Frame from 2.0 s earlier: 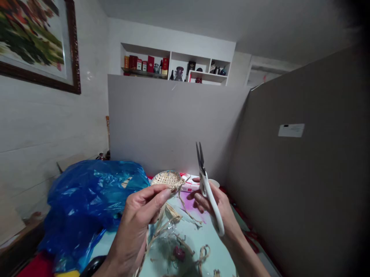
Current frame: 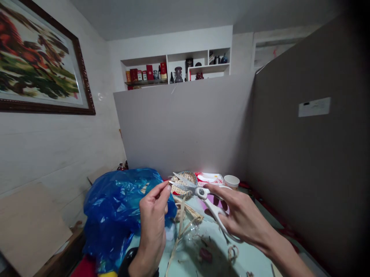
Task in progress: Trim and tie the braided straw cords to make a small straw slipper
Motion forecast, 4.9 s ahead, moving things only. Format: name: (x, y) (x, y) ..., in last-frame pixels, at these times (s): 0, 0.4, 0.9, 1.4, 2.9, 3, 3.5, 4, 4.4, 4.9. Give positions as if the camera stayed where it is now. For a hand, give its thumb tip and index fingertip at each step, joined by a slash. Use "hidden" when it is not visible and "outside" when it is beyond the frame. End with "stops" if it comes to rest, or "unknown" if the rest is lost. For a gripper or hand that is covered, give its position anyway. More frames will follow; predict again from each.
white-handled scissors: (202, 193) (202, 193) (208, 187) (208, 196) (203, 199) (203, 198) (214, 177) (222, 176) (251, 165) (245, 166)
braided straw cord: (172, 184) (172, 183) (174, 183) (172, 185) (175, 191) (176, 191) (185, 193) (204, 206) (214, 207) (219, 213)
left hand: (174, 184)/(171, 182) (175, 185)/(173, 181) (176, 185)/(174, 181) (173, 184)/(171, 185) (174, 190)/(173, 190) (176, 190)/(174, 190) (183, 193)/(184, 191) (197, 205)/(202, 206) (205, 212)/(211, 216) (221, 222)/(219, 225)
right hand: (215, 206)/(203, 192) (211, 206)/(200, 190) (216, 198)/(207, 191) (220, 208)/(204, 191) (229, 214)/(203, 193) (227, 212)/(202, 195) (205, 203)/(207, 182) (211, 188)/(210, 181) (229, 185)/(229, 171) (228, 185)/(228, 173)

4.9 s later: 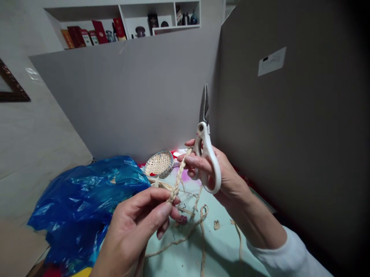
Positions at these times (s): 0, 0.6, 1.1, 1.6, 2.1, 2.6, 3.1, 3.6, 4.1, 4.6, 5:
white-handled scissors: (203, 132) (198, 134) (182, 145) (175, 156) (166, 172) (169, 170) (166, 172) (171, 163) (196, 142) (197, 139) (193, 138)
braided straw cord: (176, 189) (177, 188) (175, 189) (155, 180) (114, 174) (111, 172) (119, 173) (124, 172) (168, 178) (172, 181) (170, 183)
left hand: (177, 199)/(177, 201) (175, 192)/(175, 187) (176, 193)/(176, 198) (157, 181)/(158, 189) (120, 174)/(121, 170) (113, 173)/(117, 167) (128, 175)/(130, 174) (125, 176)/(128, 170) (165, 185)/(170, 191) (173, 188)/(176, 194) (169, 185)/(172, 188)
right hand: (184, 157)/(188, 144) (179, 164)/(183, 149) (168, 175)/(177, 158) (169, 175)/(174, 169) (188, 181)/(167, 165) (194, 176)/(170, 160) (188, 175)/(168, 165) (179, 175)/(170, 167) (179, 157)/(185, 151) (176, 162)/(188, 149) (171, 167)/(184, 153)

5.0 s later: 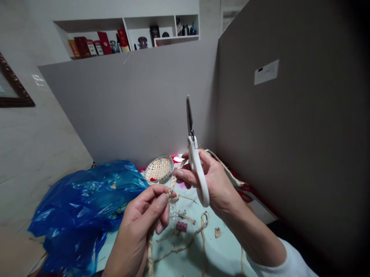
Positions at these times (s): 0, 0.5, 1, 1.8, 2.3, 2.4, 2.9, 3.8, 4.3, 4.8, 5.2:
white-handled scissors: (193, 145) (195, 144) (188, 150) (198, 145) (182, 161) (186, 156) (181, 177) (183, 177) (181, 183) stops
braided straw cord: (171, 189) (169, 188) (168, 185) (181, 189) (161, 187) (155, 184) (126, 178) (132, 181) (126, 186) (126, 191) (125, 191)
left hand: (170, 191)/(173, 194) (164, 190)/(169, 197) (167, 191)/(168, 188) (181, 194)/(180, 205) (163, 190)/(169, 185) (157, 187)/(161, 181) (129, 181)/(135, 186) (132, 184)/(139, 177) (122, 189)/(133, 188) (121, 191)/(133, 192) (124, 190)/(134, 192)
right hand: (172, 173)/(184, 159) (178, 166)/(185, 159) (173, 174)/(180, 163) (183, 165)/(195, 153) (174, 173)/(179, 168) (178, 170)/(182, 163) (196, 190)/(173, 170) (211, 184)/(177, 168) (212, 188)/(175, 171) (208, 187)/(175, 174) (207, 187)/(177, 173)

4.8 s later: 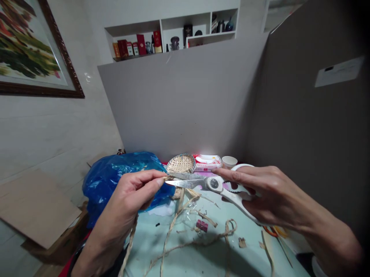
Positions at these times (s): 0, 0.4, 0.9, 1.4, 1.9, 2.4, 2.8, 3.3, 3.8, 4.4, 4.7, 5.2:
white-handled scissors: (215, 184) (213, 181) (208, 180) (214, 184) (221, 160) (213, 160) (221, 157) (220, 159) (216, 161) (226, 156) (230, 152) (228, 156)
braided straw cord: (168, 178) (168, 177) (168, 177) (172, 179) (179, 180) (199, 185) (203, 185) (206, 191) (203, 191) (207, 197) (213, 198) (197, 189)
left hand: (166, 177)/(173, 180) (167, 176)/(174, 180) (168, 173)/(173, 180) (172, 180)/(179, 186) (177, 178)/(183, 184) (195, 188)/(198, 184) (195, 188)/(201, 183) (200, 191)/(199, 193) (197, 188)/(194, 193) (203, 197)/(209, 192) (214, 203)/(218, 198) (199, 187)/(196, 181)
right hand: (247, 192)/(212, 172) (243, 192)/(213, 172) (237, 190)/(207, 175) (240, 191)/(211, 174) (223, 177)/(214, 162) (208, 194)/(203, 164) (212, 197)/(211, 169) (213, 192)/(211, 165) (211, 195)/(213, 163) (216, 189)/(217, 164) (216, 183)/(217, 159) (212, 181)/(214, 163)

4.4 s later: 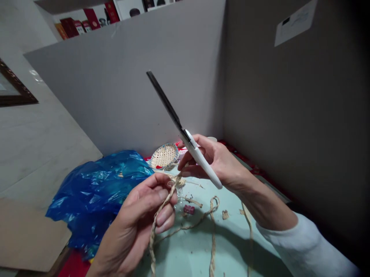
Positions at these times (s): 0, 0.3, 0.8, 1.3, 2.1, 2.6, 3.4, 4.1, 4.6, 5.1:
white-handled scissors: (188, 139) (192, 135) (191, 139) (177, 168) (177, 171) (174, 171) (174, 177) (174, 157) (169, 157) (174, 145)
braided straw cord: (173, 189) (178, 189) (157, 185) (114, 174) (128, 177) (126, 177) (126, 178) (124, 180) (155, 183) (158, 185)
left hand: (170, 190)/(174, 184) (180, 194)/(185, 187) (159, 182)/(155, 176) (120, 176)/(116, 172) (143, 176)/(143, 174) (132, 171)/(130, 172) (132, 171)/(129, 178) (123, 176)/(120, 176) (157, 183)/(159, 180) (156, 179)/(156, 185)
right hand: (180, 179)/(182, 150) (179, 172)/(181, 145) (177, 170)/(180, 150) (187, 177)/(173, 161) (191, 177)/(170, 169) (184, 179)/(166, 168) (181, 187)/(165, 175) (169, 188)/(167, 168) (152, 201)/(162, 165) (156, 185)/(171, 162)

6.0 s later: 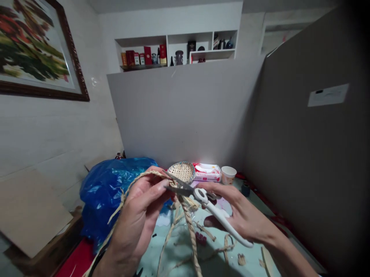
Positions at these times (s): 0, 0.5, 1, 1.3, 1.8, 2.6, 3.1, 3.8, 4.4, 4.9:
white-handled scissors: (201, 196) (204, 195) (202, 193) (205, 194) (204, 194) (203, 187) (201, 189) (204, 196) (208, 196) (210, 193)
braided straw cord: (172, 182) (169, 183) (162, 178) (161, 178) (161, 177) (162, 175) (159, 175) (159, 179) (163, 180) (164, 177)
left hand: (169, 178)/(168, 176) (167, 178)/(166, 177) (157, 172)/(156, 173) (157, 171)/(157, 174) (159, 171)/(157, 174) (163, 173)/(156, 170) (164, 174)/(154, 169) (169, 178)/(158, 173) (175, 181)/(162, 174) (168, 177)/(163, 173)
right hand: (202, 222)/(194, 192) (210, 208)/(198, 188) (214, 205)/(199, 186) (214, 204)/(199, 189) (209, 201)/(198, 195) (232, 199)/(205, 181) (225, 200)/(202, 184) (210, 207)/(197, 189) (211, 203)/(202, 203) (221, 203)/(205, 193)

